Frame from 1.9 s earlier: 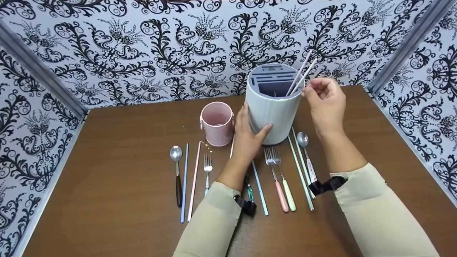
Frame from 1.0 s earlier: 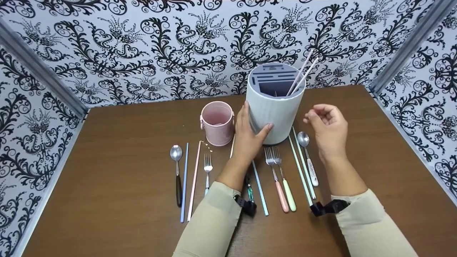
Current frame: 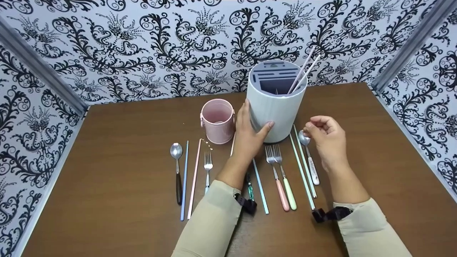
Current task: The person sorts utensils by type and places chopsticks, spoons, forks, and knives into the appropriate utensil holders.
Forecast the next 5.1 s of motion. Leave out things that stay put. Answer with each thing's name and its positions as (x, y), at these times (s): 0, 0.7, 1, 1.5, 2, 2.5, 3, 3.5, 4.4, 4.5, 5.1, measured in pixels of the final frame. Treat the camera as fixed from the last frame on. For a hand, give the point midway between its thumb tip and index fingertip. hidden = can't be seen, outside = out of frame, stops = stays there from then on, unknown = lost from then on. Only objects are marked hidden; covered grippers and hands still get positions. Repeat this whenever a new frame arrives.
white-handled spoon: (309, 157) (309, 157) (309, 157) (309, 157) (309, 157) (310, 157) (309, 157) (310, 157) (310, 154) (310, 154) (310, 145)
right hand: (310, 124) (308, 129) (308, 131) (307, 140) (309, 150) (311, 159) (312, 162) (313, 162) (313, 160) (312, 158) (311, 147)

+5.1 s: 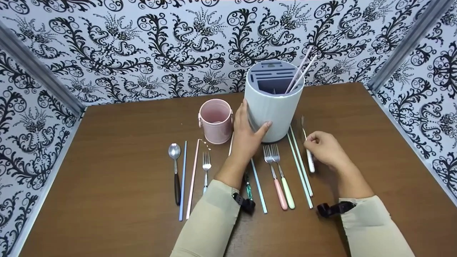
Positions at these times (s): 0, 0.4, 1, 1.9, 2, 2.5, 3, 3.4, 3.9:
white-handled spoon: (308, 144) (312, 137) (321, 139) (314, 140) (316, 140) (304, 148) (289, 146) (276, 136) (262, 114)
right hand: (309, 146) (309, 138) (310, 129) (312, 136) (314, 136) (302, 137) (292, 137) (282, 128) (269, 107)

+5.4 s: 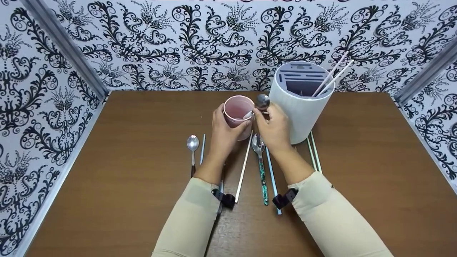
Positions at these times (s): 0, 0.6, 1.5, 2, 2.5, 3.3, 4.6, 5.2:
white-handled spoon: (256, 109) (250, 113) (236, 116) stops
left hand: (238, 115) (238, 115) (238, 115) (238, 115) (238, 114) (237, 114) (269, 97) (283, 110)
right hand: (256, 109) (251, 118) (249, 123) (258, 128) (275, 139) (305, 137) (326, 150) (322, 158)

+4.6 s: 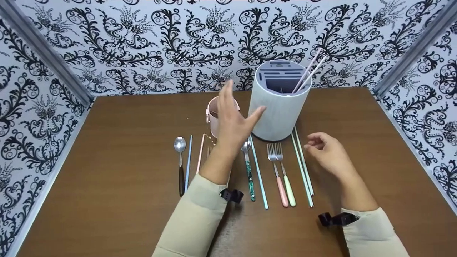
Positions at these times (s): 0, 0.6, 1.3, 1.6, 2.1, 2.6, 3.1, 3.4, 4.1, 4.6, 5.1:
mint green chopstick: (303, 160) (303, 160) (300, 156) (300, 156) (303, 159) (305, 156) (312, 145) (317, 135) (327, 114) (354, 80) (364, 68)
left hand: (249, 95) (265, 107) (264, 112) (263, 113) unknown
right hand: (308, 144) (306, 152) (305, 157) (306, 161) (307, 163) (309, 160) (315, 151) (318, 139) (327, 116) (349, 83) (352, 71)

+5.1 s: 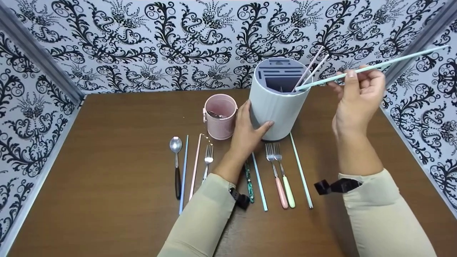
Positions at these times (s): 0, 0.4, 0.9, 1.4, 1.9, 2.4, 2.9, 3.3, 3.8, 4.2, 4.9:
mint green chopstick: (371, 68) (352, 67) (331, 66) (327, 68) (312, 74) stops
right hand: (355, 70) (335, 72) (317, 75) (315, 79) (314, 78) (317, 82) (319, 94) (317, 111) (306, 126) (302, 131) (296, 145)

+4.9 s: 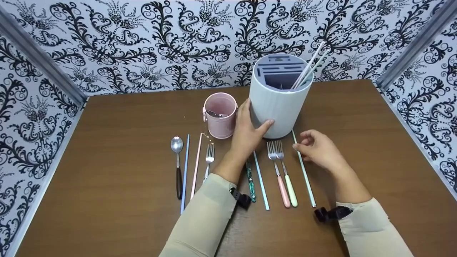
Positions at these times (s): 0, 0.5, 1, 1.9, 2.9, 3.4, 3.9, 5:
mint green chopstick: (303, 168) (303, 168) (304, 167) (307, 164) (309, 151) (310, 144) (313, 129) (370, 62)
right hand: (298, 143) (298, 155) (302, 159) (306, 155) (309, 141) (311, 134) (314, 121) (370, 59)

